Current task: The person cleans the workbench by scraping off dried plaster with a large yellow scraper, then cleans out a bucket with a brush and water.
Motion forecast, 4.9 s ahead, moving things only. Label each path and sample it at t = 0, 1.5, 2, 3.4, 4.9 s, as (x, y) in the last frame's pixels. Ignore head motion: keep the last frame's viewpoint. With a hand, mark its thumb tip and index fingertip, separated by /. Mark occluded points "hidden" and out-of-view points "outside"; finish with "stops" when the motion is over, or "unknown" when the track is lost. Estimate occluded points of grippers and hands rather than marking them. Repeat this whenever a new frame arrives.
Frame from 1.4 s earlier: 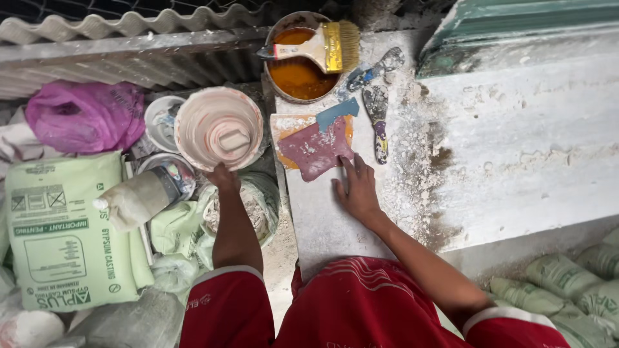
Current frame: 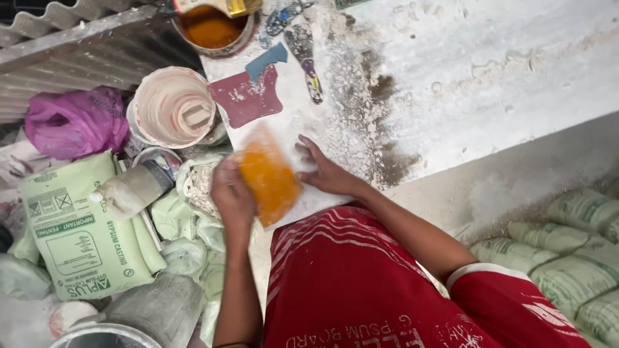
large yellow plastic scraper: (268, 178) (443, 135) (364, 122) outside (453, 160)
left hand: (231, 171)/(235, 161) (444, 143)/(452, 140) (359, 111)/(331, 101) outside (443, 155)/(426, 144)
right hand: (295, 181)/(299, 141) (488, 197)/(471, 191) (537, 148)/(544, 158) (574, 66)/(585, 53) (578, 136)/(562, 141)

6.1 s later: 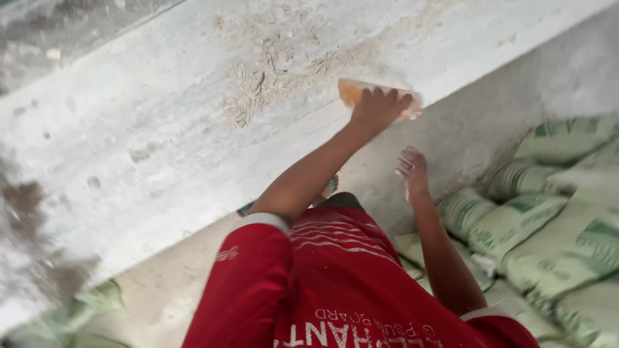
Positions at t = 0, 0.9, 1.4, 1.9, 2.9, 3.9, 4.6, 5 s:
large yellow plastic scraper: (379, 99) (296, 60) (170, 44) (127, 80) outside (292, 69) (371, 68) (432, 35)
left hand: (401, 110)/(415, 97) (299, 60)/(274, 33) (155, 36)/(129, 21) (125, 66)/(82, 63) outside (293, 65)/(272, 55) (371, 61)/(353, 52) (436, 23)/(406, 12)
right hand: (416, 154)/(408, 151) (372, 69)/(382, 49) (380, 61)/(393, 46) (383, 64)/(394, 46) (388, 56)/(402, 41) (515, 27)/(519, 9) (511, 28)/(513, 11) (533, 29)/(536, 8)

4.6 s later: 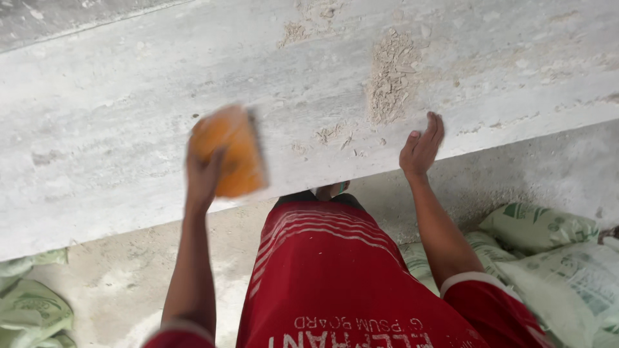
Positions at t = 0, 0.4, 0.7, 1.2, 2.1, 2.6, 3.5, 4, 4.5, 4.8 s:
large yellow plastic scraper: (230, 152) (325, 124) (281, 127) (429, 99) (458, 14) (252, 27) (217, 129) (299, 129) (275, 100) (261, 102)
left hand: (227, 147)/(217, 131) (326, 116)/(305, 95) (276, 124)/(265, 109) (439, 89)/(420, 74) outside (254, 14)/(242, 0) (218, 129)/(197, 122) (321, 135)/(318, 112) (292, 99)/(281, 92) (274, 100)/(265, 93)
right hand: (416, 136)/(429, 117) (418, 152)/(438, 127) (459, 186)/(478, 176) (462, 143)/(480, 125) (481, 69)/(493, 46) (521, 63)/(542, 43) (518, 60)/(540, 43) (434, 86)/(441, 64) (427, 89)/(433, 67) (428, 88)/(434, 67)

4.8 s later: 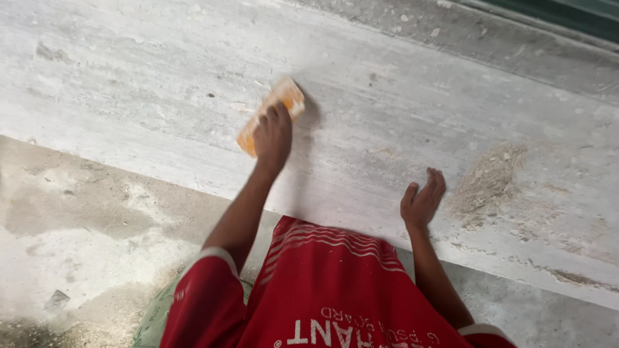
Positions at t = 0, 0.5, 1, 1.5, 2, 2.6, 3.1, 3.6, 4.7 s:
large yellow plastic scraper: (271, 117) (253, 131) (143, 59) (250, 35) (494, 102) (487, 116) (487, 150) (429, 172) (418, 226)
left hand: (283, 122)/(278, 111) (264, 139)/(262, 126) (158, 35)/(144, 53) (256, 27)/(257, 23) (497, 114)/(492, 107) (493, 109)/(482, 98) (487, 148)/(479, 140) (433, 171)/(419, 147) (416, 236)/(418, 223)
right hand: (415, 187)/(430, 173) (415, 186)/(428, 172) (411, 185)/(426, 172) (413, 186)/(427, 172) (427, 188)/(441, 171) (569, 248)/(587, 238) (617, 280)/outside (601, 257)/(614, 241) (532, 327)/(545, 320)

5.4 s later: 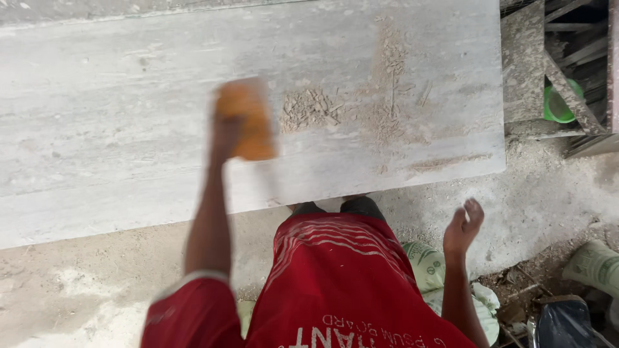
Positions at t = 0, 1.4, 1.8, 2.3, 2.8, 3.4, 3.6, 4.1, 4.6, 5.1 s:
large yellow plastic scraper: (246, 120) (311, 50) (421, 28) (510, 7) (373, 97) (440, 59) (351, 161) (522, 99) (497, 157) (429, 166)
left hand: (263, 112)/(246, 92) (317, 47)/(306, 35) (419, 26)/(406, 4) (523, 7)/(521, 4) (370, 95)/(360, 77) (421, 51)/(433, 49) (361, 157)/(339, 147) (523, 100)/(511, 88) (490, 153)/(487, 146) (429, 168)/(423, 165)
right hand: (462, 215)/(473, 206) (519, 99)/(524, 92) (523, 99)/(529, 92) (526, 95)/(530, 90) (517, 101)/(524, 91) (531, 106)/(536, 94) (527, 105)/(531, 93) (569, 101)/(556, 89) (538, 158)/(515, 156) (553, 145)/(561, 134)

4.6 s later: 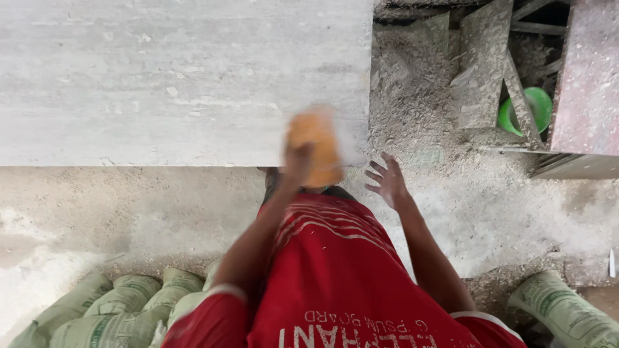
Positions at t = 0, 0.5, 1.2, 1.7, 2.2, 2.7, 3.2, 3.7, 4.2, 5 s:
large yellow plastic scraper: (313, 148) (262, 149) (41, 272) outside outside outside outside outside stops
left hand: (300, 141)/(305, 135) (251, 152)/(256, 150) (14, 286)/(12, 282) outside outside outside outside outside outside outside
right hand: (393, 159)/(383, 157) (397, 145)/(415, 135) (61, 199)/(70, 198) outside outside outside outside outside outside outside

